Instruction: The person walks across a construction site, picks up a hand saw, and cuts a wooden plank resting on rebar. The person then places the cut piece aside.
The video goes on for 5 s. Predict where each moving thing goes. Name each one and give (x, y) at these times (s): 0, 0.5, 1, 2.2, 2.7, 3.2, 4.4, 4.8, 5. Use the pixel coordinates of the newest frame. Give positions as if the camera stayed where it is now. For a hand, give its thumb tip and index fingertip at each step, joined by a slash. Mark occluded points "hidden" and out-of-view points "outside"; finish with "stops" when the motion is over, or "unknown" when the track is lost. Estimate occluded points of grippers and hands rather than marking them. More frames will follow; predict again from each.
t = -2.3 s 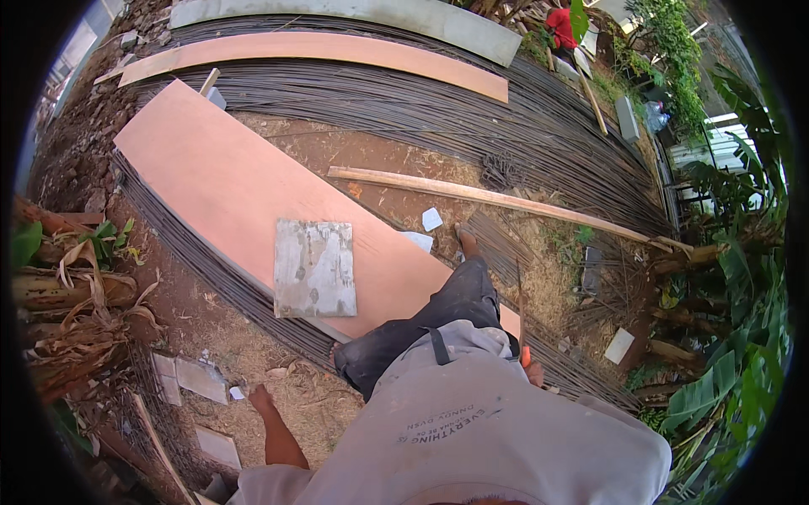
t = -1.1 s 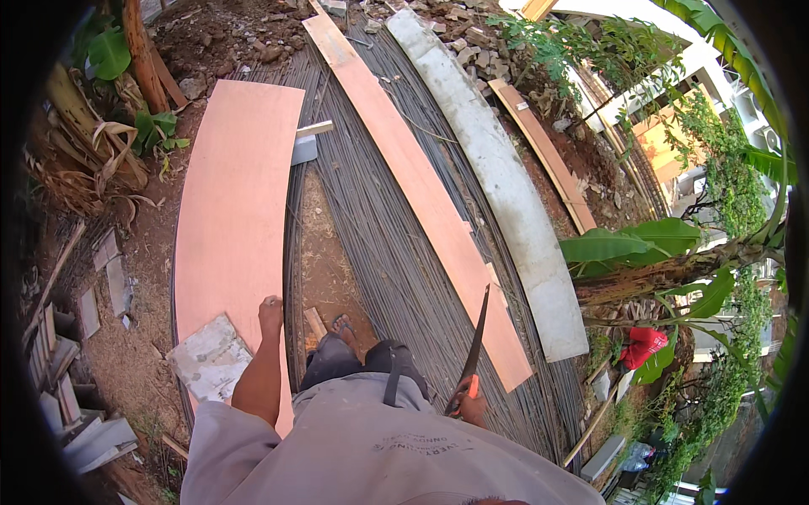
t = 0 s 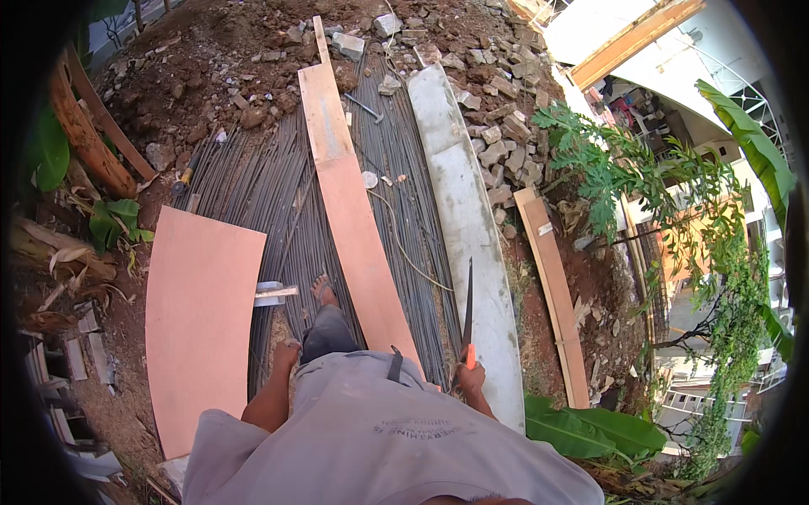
hand saw with orange handle: (469, 326) (471, 268) (463, 107) (399, 24) (358, 8) (358, 5) (331, 36) (330, 44) (334, 44)
long plywood-faced wooden plank: (348, 208) (348, 208) (348, 208) (348, 208) (348, 208) (348, 208) (315, 214) (314, 203) (312, 201)
left hand: (297, 345)/(292, 345) (297, 160)/(294, 164) (314, 227)/(303, 233) (339, 113)/(338, 115) (375, 50)/(373, 56) (362, 50)/(361, 56) (327, 100)/(334, 110) (323, 98)/(320, 107) (321, 99)/(318, 106)
right hand: (458, 365)/(466, 367) (454, 297)/(460, 302) (472, 132)/(477, 131) (419, 29)/(419, 29) (373, 6)/(369, 8) outside/(362, 1) (344, 29)/(340, 29) (344, 37)/(338, 37) (350, 38)/(343, 38)

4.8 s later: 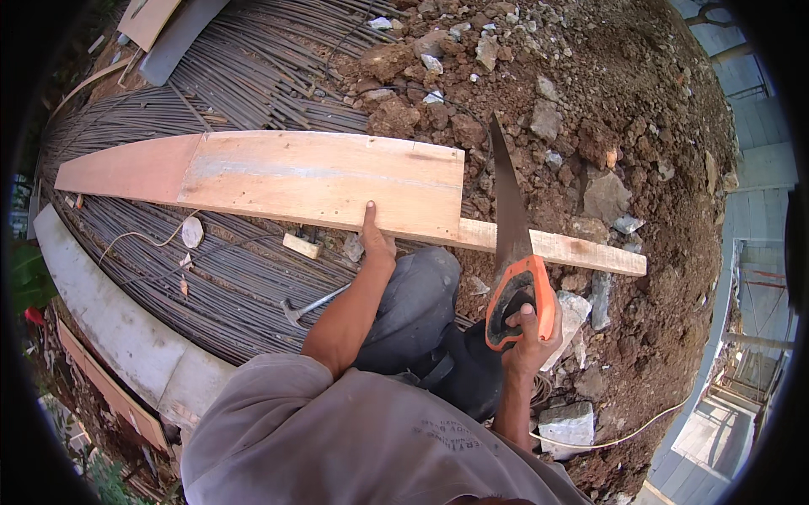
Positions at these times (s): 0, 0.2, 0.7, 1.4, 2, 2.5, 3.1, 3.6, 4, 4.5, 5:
hand saw with orange handle: (513, 246) (512, 259) (487, 280) (480, 252) (469, 317) (468, 317) (488, 226) (471, 216) (470, 289) (459, 318) (461, 308)
long plywood-faced wooden plank: (272, 173) (280, 172) (283, 154) (287, 149) (286, 145) (277, 148) (291, 144) (279, 149) (283, 146) (273, 147) (267, 157)
short narrow wooden batten: (556, 247) (554, 247) (577, 231) (575, 233) (561, 221) (560, 220) (576, 235) (567, 227) (560, 224) stops
left hand: (369, 203)/(372, 203) (365, 197)/(371, 196) (367, 176)/(375, 169) (379, 182)/(382, 175) (363, 178)/(367, 171) (366, 179)/(367, 173) (380, 185)/(382, 175) (369, 183)/(371, 172) (362, 186)/(365, 176) stops
right hand: (527, 304)/(542, 286) (515, 321)/(534, 304) (480, 343)/(505, 319) (466, 316)/(486, 291) (451, 364)/(478, 334) (455, 363)/(479, 331) (473, 290)/(486, 261) (454, 260)/(469, 241) (445, 353)/(465, 329) (442, 366)/(454, 344) (443, 362)/(448, 349)

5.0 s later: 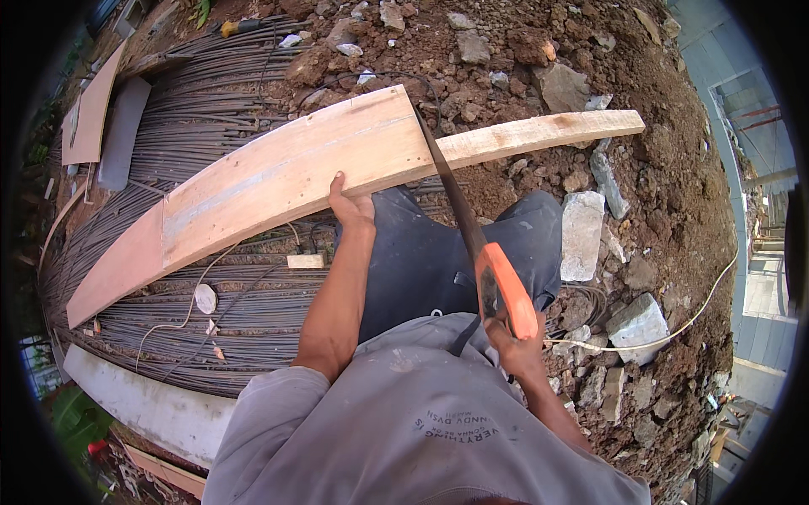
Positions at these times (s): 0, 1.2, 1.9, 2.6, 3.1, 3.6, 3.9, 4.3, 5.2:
hand saw with orange handle: (475, 240) (475, 257) (446, 163) (442, 139) (450, 210) (467, 270) (453, 242) (441, 193) (455, 255)
long plywood-faced wooden plank: (247, 192) (241, 193) (250, 181) (255, 178) (240, 181) (237, 186) stops
short narrow wooden batten: (541, 131) (536, 127) (550, 133) (559, 135) (534, 126) (528, 125) (529, 125) (535, 130) (528, 128)
left hand: (341, 174)/(341, 169) (339, 172)/(340, 167) (347, 164)/(348, 161) (347, 176)/(346, 172) (338, 170)/(337, 166) (332, 168)/(331, 169) (324, 168)/(327, 169) (330, 173)/(331, 172) (332, 168)/(332, 164)
right hand: (481, 301)/(482, 288) (477, 302)/(479, 286) (462, 234)/(467, 229) (453, 225)/(459, 227) (469, 291)/(475, 257) (473, 316)/(477, 278) (463, 309)/(464, 297) (463, 283)/(463, 280) (472, 319)/(482, 299)

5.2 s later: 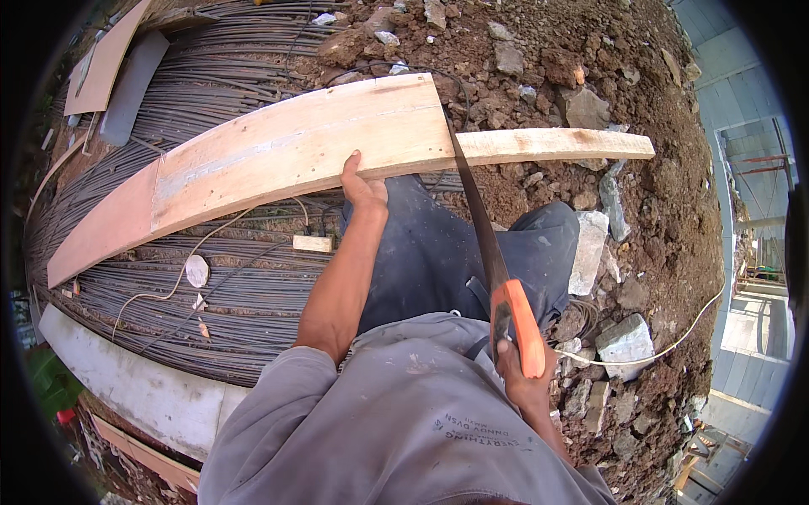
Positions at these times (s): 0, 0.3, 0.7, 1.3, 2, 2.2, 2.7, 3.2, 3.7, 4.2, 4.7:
hand saw with orange handle: (490, 252) (481, 137) (485, 136) (469, 147) (484, 150) (480, 148) (471, 153) (492, 249) (498, 255) (474, 159) (468, 137)
long plywood-faced wooden plank: (253, 157) (269, 144) (270, 142) (259, 148) (268, 150) (265, 152) (258, 154) (257, 155) (259, 157) (266, 149) (268, 144)
short narrow wooden batten: (556, 144) (579, 151) (580, 156) (572, 148) (585, 156) (582, 156) (573, 154) (554, 145) (553, 145) (566, 150) (567, 152)
left hand: (361, 150)/(357, 147) (375, 153)/(371, 151) (378, 155)/(375, 154) (363, 150)/(361, 150) (361, 160)/(357, 180) (367, 179)/(370, 194) (409, 151)/(405, 157) (411, 153)/(405, 151) (414, 155)/(408, 154) (409, 143)/(405, 146) (417, 145)/(410, 148)
right hand: (503, 315)/(510, 298) (484, 186)/(488, 207) (488, 188)/(494, 194) (477, 193)/(483, 178) (506, 171)/(495, 150) (496, 175)/(492, 153) (493, 197)/(489, 173) (533, 306)/(523, 274) (539, 310)/(531, 278) (500, 205)/(493, 187) (493, 173)/(490, 154)

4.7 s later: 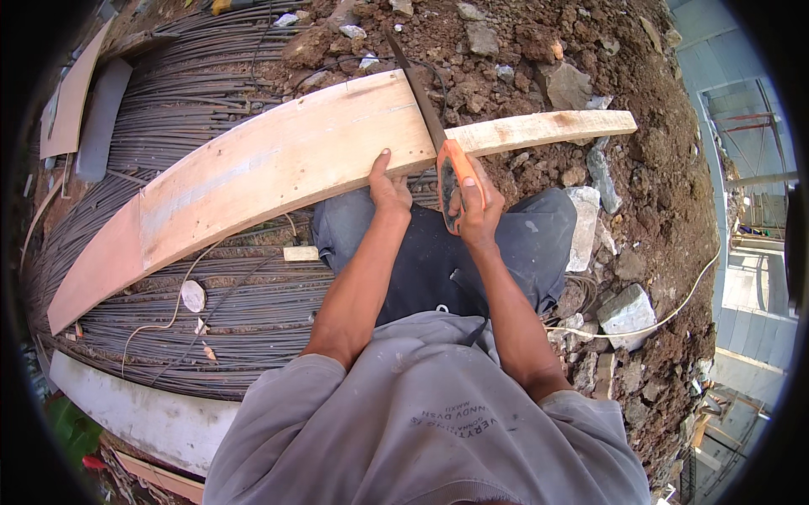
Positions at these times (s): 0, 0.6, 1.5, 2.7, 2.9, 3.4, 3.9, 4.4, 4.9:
hand saw with orange handle: (436, 133) (435, 137) (485, 259) (452, 163) (484, 272) (478, 263) (481, 268) (484, 263) (480, 250)
long plywood-faced wooden plank: (234, 172) (233, 176) (227, 180) (229, 174) (222, 182) (218, 184) stops
short narrow wooden batten: (541, 128) (538, 129) (533, 124) (542, 123) (527, 120) (521, 118) (522, 114) (519, 115) (511, 122)
left hand: (385, 145)/(379, 146) (385, 152)/(379, 152) (381, 152)/(374, 148) (380, 147)/(378, 152) (376, 150)/(374, 154) (375, 150)/(369, 154) (369, 148)/(367, 150) stops
right hand: (467, 168)/(461, 146) (465, 167)/(457, 149) (530, 294)/(513, 268) (483, 179)/(466, 172) (539, 330)/(517, 298) (536, 317)/(519, 281) (534, 328)/(516, 290) (536, 320)/(514, 286) (529, 288)/(507, 261)

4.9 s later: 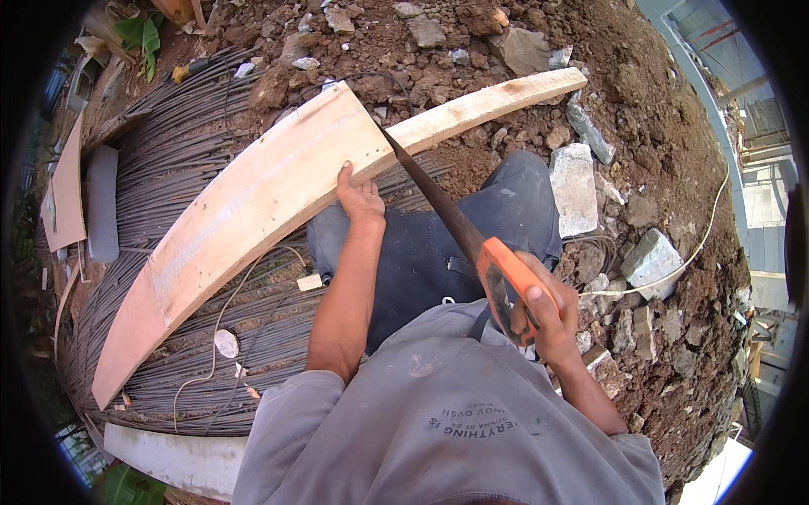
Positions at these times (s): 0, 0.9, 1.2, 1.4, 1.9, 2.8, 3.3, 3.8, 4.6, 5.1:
hand saw with orange handle: (468, 237) (496, 244) (499, 157) (504, 237) (507, 231) (730, 229) (645, 179) (613, 160) (603, 158) (603, 158)
long plywood-faced wooden plank: (221, 225) (216, 219) (223, 209) (214, 218) (215, 216) (285, 162) (386, 157) (286, 179) (210, 260) (212, 264)
left hand: (349, 162)/(352, 164) (336, 155)/(338, 160) (339, 146)/(341, 150) (331, 157)/(335, 159) (332, 154)/(337, 156) (320, 161)/(333, 157) (348, 179)/(349, 163) (337, 168)/(349, 165) (378, 186)/(384, 178) (378, 201)/(387, 191)
right hand: (524, 267)/(500, 243) (523, 290)/(500, 257) (467, 199)/(453, 172) (515, 281)/(494, 246) (515, 284)/(496, 247) (638, 200)/(654, 183) (562, 206)/(576, 182) (572, 230)/(576, 219) (442, 126)/(419, 149) (406, 136)/(381, 148)

